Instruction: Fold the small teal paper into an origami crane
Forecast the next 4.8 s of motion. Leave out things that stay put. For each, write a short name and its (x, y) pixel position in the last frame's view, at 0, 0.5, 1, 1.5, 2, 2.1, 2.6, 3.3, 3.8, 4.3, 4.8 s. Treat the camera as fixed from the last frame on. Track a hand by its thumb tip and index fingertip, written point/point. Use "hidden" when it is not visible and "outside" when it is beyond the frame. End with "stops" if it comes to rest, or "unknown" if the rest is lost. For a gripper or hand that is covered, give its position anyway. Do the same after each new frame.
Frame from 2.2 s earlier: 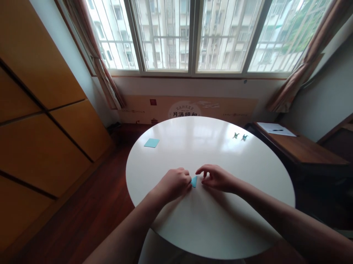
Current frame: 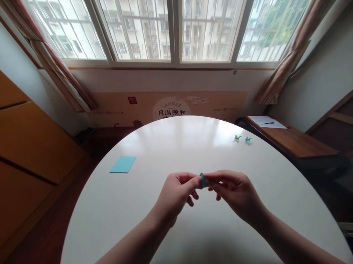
folded teal origami paper: (202, 180) (210, 192) (208, 199) (212, 187) (209, 196) (208, 197) (214, 183) (208, 197) (197, 179) (208, 184) (211, 184)
left hand: (205, 179)/(206, 185) (208, 187)/(205, 193) (203, 196)/(202, 196) (200, 193)/(200, 193) (204, 194)/(202, 196) (203, 196)/(202, 197) (200, 183)/(197, 185) (210, 192)/(207, 196) (198, 174)/(194, 176) (212, 187)/(203, 193) (212, 197)/(204, 198)
right hand: (207, 184)/(203, 179) (206, 183)/(207, 189) (205, 193)/(207, 196) (215, 182)/(215, 185) (209, 190)/(208, 194) (208, 192)/(208, 195) (218, 178)/(218, 182) (212, 195)/(211, 197) (215, 186)/(209, 176) (210, 186)/(208, 187) (210, 188)/(209, 193)

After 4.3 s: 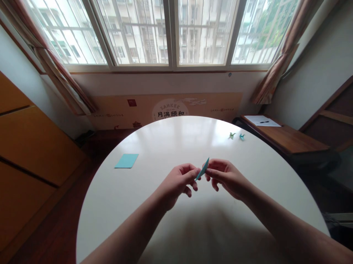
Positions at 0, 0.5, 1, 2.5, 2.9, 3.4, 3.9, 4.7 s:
folded teal origami paper: (203, 169) (205, 169) (204, 170) (200, 169) (201, 167) (196, 168) (195, 166) (200, 168)
left hand: (205, 170)/(199, 178) (206, 177)/(200, 181) (206, 176)/(200, 176) (196, 172)/(194, 175) (202, 170)/(194, 170) (197, 170)/(197, 164) (196, 170)/(187, 167) (197, 169)/(201, 173)
right hand: (204, 170)/(203, 173) (204, 172)/(204, 177) (205, 170)/(203, 174) (199, 169)/(195, 166) (200, 170)/(195, 164) (200, 171)/(193, 164) (201, 168)/(197, 169) (207, 166)/(199, 165)

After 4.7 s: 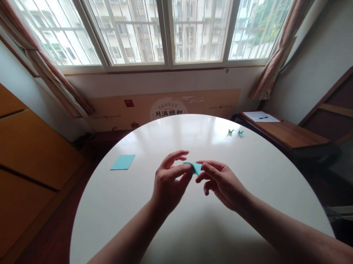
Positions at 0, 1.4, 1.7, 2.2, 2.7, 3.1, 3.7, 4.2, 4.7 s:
folded teal origami paper: (195, 168) (195, 165) (197, 166) (201, 171) (202, 174) (203, 174) (200, 167) (200, 171) (202, 171)
left hand: (193, 169)/(196, 173) (200, 168)/(199, 171) (198, 169)/(198, 166) (201, 171)/(201, 167) (202, 171)/(203, 171) (201, 171)/(201, 174) (196, 165)/(194, 170) (195, 168)/(193, 166) (197, 173)/(200, 169)
right hand: (202, 165)/(195, 165) (199, 169)/(196, 168) (202, 170)/(200, 168) (203, 172)/(200, 171) (204, 172)/(200, 173) (204, 169)/(202, 172) (208, 162)/(201, 157) (201, 174)/(198, 171) (201, 177)/(196, 175)

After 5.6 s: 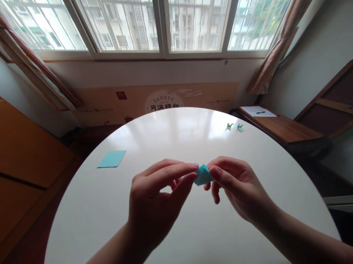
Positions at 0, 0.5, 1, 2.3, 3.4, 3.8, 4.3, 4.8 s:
left hand: (193, 176)/(202, 173) (194, 174)/(205, 181) (195, 176)/(206, 185) (194, 175)/(204, 183) (194, 173)/(202, 174) (193, 172)/(199, 173) (199, 177)/(205, 178) (195, 174)/(199, 167)
right hand: (209, 172)/(203, 179) (207, 174)/(202, 176) (209, 173)/(206, 169) (206, 192)/(210, 187) (203, 181)/(205, 174) (209, 172)/(204, 177) (206, 183)/(206, 178) (205, 181)/(207, 177)

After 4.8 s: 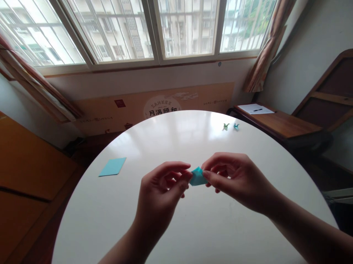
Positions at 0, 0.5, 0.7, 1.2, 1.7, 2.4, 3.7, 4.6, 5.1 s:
left hand: (190, 175)/(192, 169) (202, 183)/(203, 178) (199, 179)/(201, 178) (198, 180)/(201, 178) (199, 180)/(201, 179) (201, 183)/(199, 185) (192, 172)/(191, 179) stops
right hand: (198, 182)/(201, 178) (198, 183)/(199, 179) (198, 184)/(199, 176) (199, 182)/(199, 176) (199, 180)/(196, 169) (196, 184)/(196, 180) (199, 170)/(199, 172) (197, 171)/(198, 176) (197, 169)/(199, 175)

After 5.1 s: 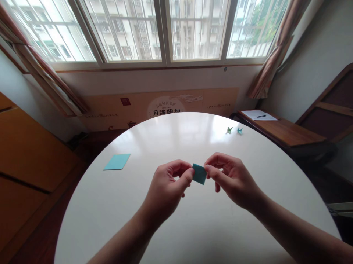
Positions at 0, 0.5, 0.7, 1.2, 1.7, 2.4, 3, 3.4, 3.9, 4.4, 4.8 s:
folded teal origami paper: (199, 174) (205, 182) (204, 177) (202, 178) (197, 172) (203, 173) (205, 183) (204, 189) (202, 189) (203, 195) (221, 171)
left hand: (196, 170)/(197, 177) (199, 176)/(201, 183) (197, 173)/(197, 179) (197, 173)/(197, 177) (195, 168)/(196, 172) (198, 173)/(200, 176) (203, 176)/(204, 177) (203, 182)/(200, 183) (198, 191)/(202, 193) (201, 195)/(195, 194) (195, 180)/(196, 178)
right hand: (204, 167)/(205, 174) (201, 172)/(202, 176) (204, 166)/(203, 170) (202, 170)/(202, 175) (202, 169)/(201, 173) (203, 170)/(201, 170) (203, 174)/(209, 180) (200, 179)/(203, 183) (202, 188)/(205, 192) (206, 193)/(208, 199) (222, 162)/(227, 168)

